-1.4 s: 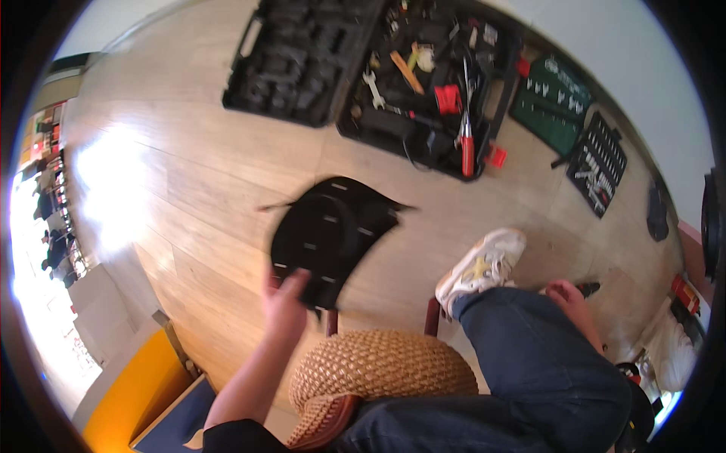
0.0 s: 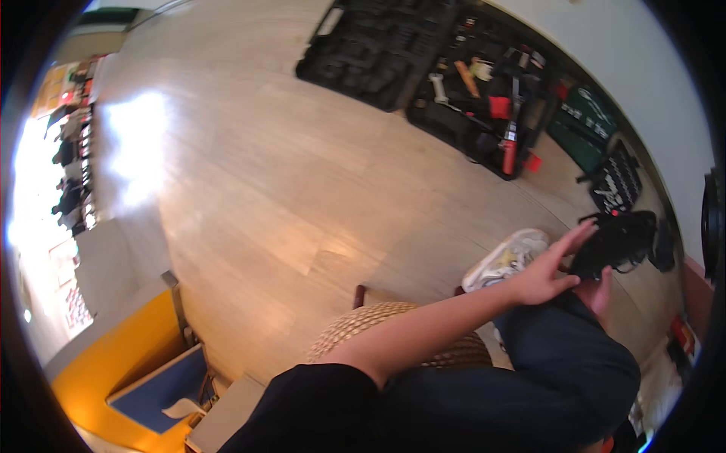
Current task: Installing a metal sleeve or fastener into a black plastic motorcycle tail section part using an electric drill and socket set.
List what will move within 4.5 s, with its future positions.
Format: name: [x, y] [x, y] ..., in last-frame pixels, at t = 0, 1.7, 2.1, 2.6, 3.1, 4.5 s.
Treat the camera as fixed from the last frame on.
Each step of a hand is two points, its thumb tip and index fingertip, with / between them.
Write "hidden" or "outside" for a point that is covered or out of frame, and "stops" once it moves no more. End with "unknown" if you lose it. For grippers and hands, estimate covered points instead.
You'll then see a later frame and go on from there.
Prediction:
black plastic motorcycle tail section: [614, 242] hidden [600, 92] [616, 158] [614, 182] [634, 400]
wicker chair with wooden rail: [391, 334] [391, 334] [407, 366] [343, 384] [346, 382] outside
right hand: [613, 267]/[591, 241] [506, 390]/[507, 383] [442, 377]/[440, 355] [392, 409]/[405, 372] [420, 377]/[412, 368] [616, 423]/[616, 399]

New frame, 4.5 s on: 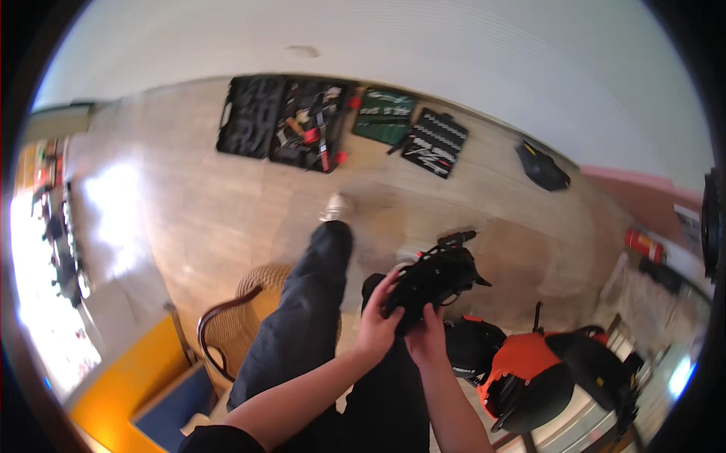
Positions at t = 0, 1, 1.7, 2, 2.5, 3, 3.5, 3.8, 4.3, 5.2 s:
black plastic motorcycle tail section: [433, 281] [331, 255] [344, 235] [344, 228] [340, 248] [299, 257] [276, 255] [281, 246] [283, 231] [404, 275]
wicker chair with wooden rail: [252, 319] [248, 333] [278, 323] [278, 329] [276, 402] [311, 440] [355, 434] [357, 403] [337, 363] [306, 328]
left hand: [401, 310]/[393, 272] [213, 370]/[201, 365] [236, 368]/[232, 360] [245, 386]/[241, 376] outside outside outside outside [316, 426]/[308, 418] [244, 368]/[242, 366]
right hand: [423, 304]/[428, 287] [327, 272]/[331, 253] [335, 241]/[331, 230] [339, 236]/[335, 227] [336, 260]/[333, 248] [293, 282]/[310, 250] [281, 271]/[280, 250] [286, 262]/[281, 238] [296, 260]/[296, 235] [399, 317]/[405, 274]

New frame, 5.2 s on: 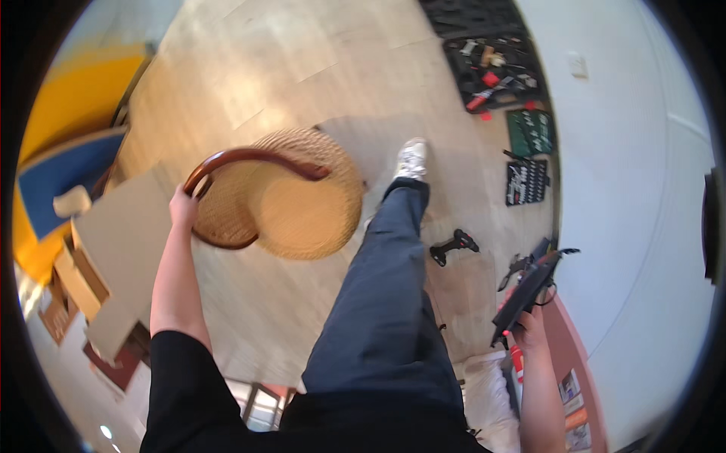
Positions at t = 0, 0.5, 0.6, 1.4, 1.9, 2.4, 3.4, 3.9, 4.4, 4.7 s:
black plastic motorcycle tail section: [528, 292] [496, 266] [502, 262] [485, 216] [480, 208] [491, 190] [513, 194] [476, 195] [463, 194] [462, 192]
wicker chair with wooden rail: [281, 195] [342, 222] stops
left hand: [188, 198]/[185, 193] [431, 214]/[429, 176] [495, 254]/[494, 211] [484, 191]/[489, 179] [488, 206]/[496, 197] [494, 187]/[504, 179] [507, 178]/[526, 178] [460, 184]/[472, 198] [443, 195]/[450, 203] [441, 187]/[450, 202]
right hand: [509, 314]/[515, 284] [488, 287]/[507, 272] [495, 282]/[505, 273] [466, 250]/[459, 252] [357, 333]/[344, 333] [337, 246]/[335, 246] [404, 311]/[408, 306] [492, 221]/[496, 213] [457, 206]/[484, 197] [455, 213]/[477, 196]

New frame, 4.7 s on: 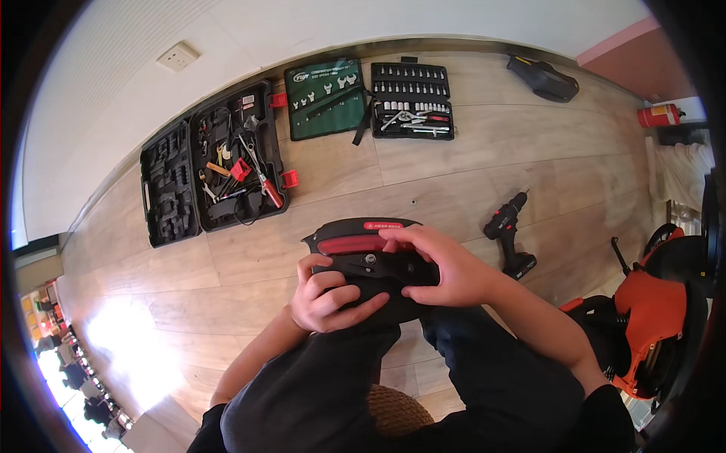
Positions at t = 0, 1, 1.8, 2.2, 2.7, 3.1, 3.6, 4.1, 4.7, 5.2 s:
black plastic motorcycle tail section: [372, 266] [366, 272] [401, 281] [333, 256] [268, 236] [296, 243] [314, 223] hidden hidden [330, 234]
silver metal socket: [414, 202] [414, 202] [414, 202] [414, 202] [414, 202] [412, 205] [394, 238] [390, 243] [388, 234] [407, 216]
left hand: [361, 299]/[383, 300] [365, 296]/[373, 288] [372, 261]/[376, 251] [307, 263]/[315, 254] [264, 263]/[271, 253] [287, 267]/[295, 257] [301, 250]/[309, 238] unknown
right hand: [408, 295]/[384, 234] [397, 267]/[385, 251] [401, 253]/[389, 252] [452, 233]/[448, 231] [459, 217]/[455, 211] [409, 208]/[410, 199] [411, 239]/[382, 221] [400, 247]/[374, 219] [397, 244]/[389, 216] [412, 225]/[411, 196]

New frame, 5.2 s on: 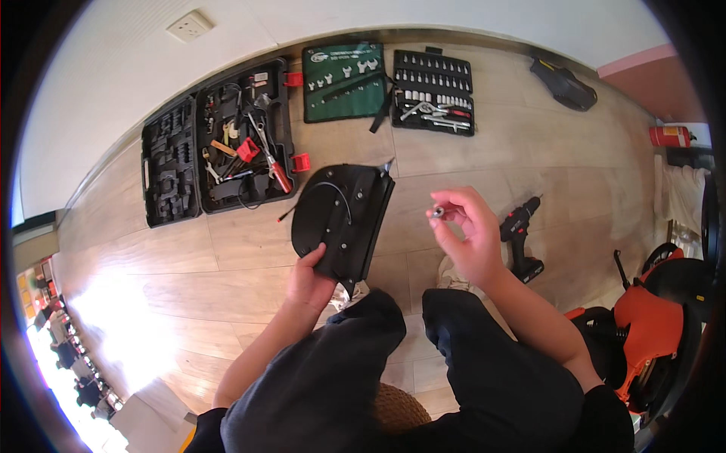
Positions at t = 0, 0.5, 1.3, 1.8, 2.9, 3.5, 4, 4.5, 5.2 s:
black plastic motorcycle tail section: [341, 222] [211, 267] [222, 308] [272, 291] stops
silver metal socket: [438, 212] [464, 215] hidden hidden hidden hidden hidden hidden hidden
open black tool case: [216, 144] [216, 144] [216, 144] [216, 144] [224, 154] [232, 156] [222, 165] stops
hex key set in red holder: [247, 151] [247, 151] [247, 151] [247, 151] [247, 151] [247, 151] [246, 153] [246, 155] [296, 151]
left hand: [321, 244]/[329, 234] [200, 287]/[208, 276] [213, 329]/[219, 317] [258, 314]/[268, 300] [261, 316]/[268, 302] [255, 317]/[261, 303] [254, 320]/[263, 305] [255, 319]/[264, 305] [262, 321]/[264, 305]
right hand: [436, 221]/[439, 191] [466, 215]/[471, 208] [429, 198]/[426, 196] [420, 191]/[416, 186] [331, 166]/[329, 169] [351, 178]/[352, 178] [267, 171]/[254, 163] [260, 158]/[243, 148] [287, 152]/[299, 148]

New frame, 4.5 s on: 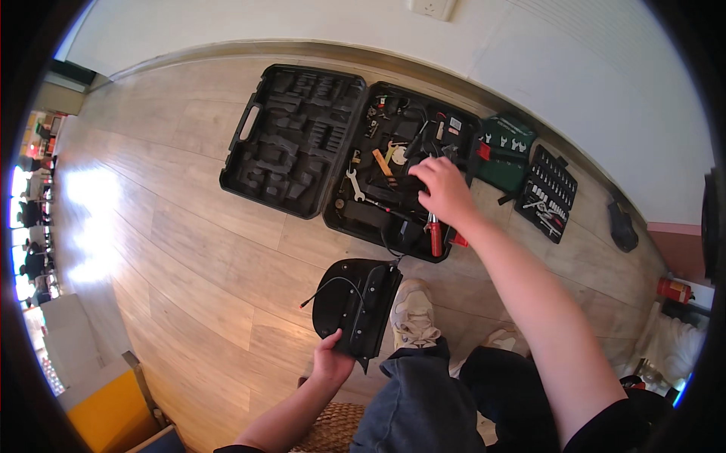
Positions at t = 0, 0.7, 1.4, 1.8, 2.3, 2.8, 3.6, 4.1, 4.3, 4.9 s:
black plastic motorcycle tail section: [355, 306] [359, 307] [360, 306] [360, 307] [358, 307] [357, 300] [364, 299] [373, 290] [400, 281] [615, 384]
small metal sleeve: hidden hidden hidden hidden hidden hidden hidden hidden [502, 266] [636, 406]
hex key set in red holder: [415, 181] [457, 202] [439, 167] [446, 180] [444, 167] [469, 197] stops
left hand: [339, 330]/[348, 316] [347, 333]/[348, 317] [348, 333]/[348, 316] [346, 334]/[346, 318] [346, 334]/[341, 316] [345, 328]/[346, 312] [350, 327]/[346, 310] [359, 325]/[353, 300] [376, 313]/[371, 282] [597, 399]/[615, 366]
right hand: [426, 191]/[416, 173] [444, 196]/[454, 197] [429, 205]/[441, 187] [434, 221]/[439, 210] [444, 198]/[443, 191] [432, 192]/[436, 188] [440, 181]/[443, 184] [446, 211]/[444, 206] [509, 270]/[505, 257] [629, 409]/[642, 407]

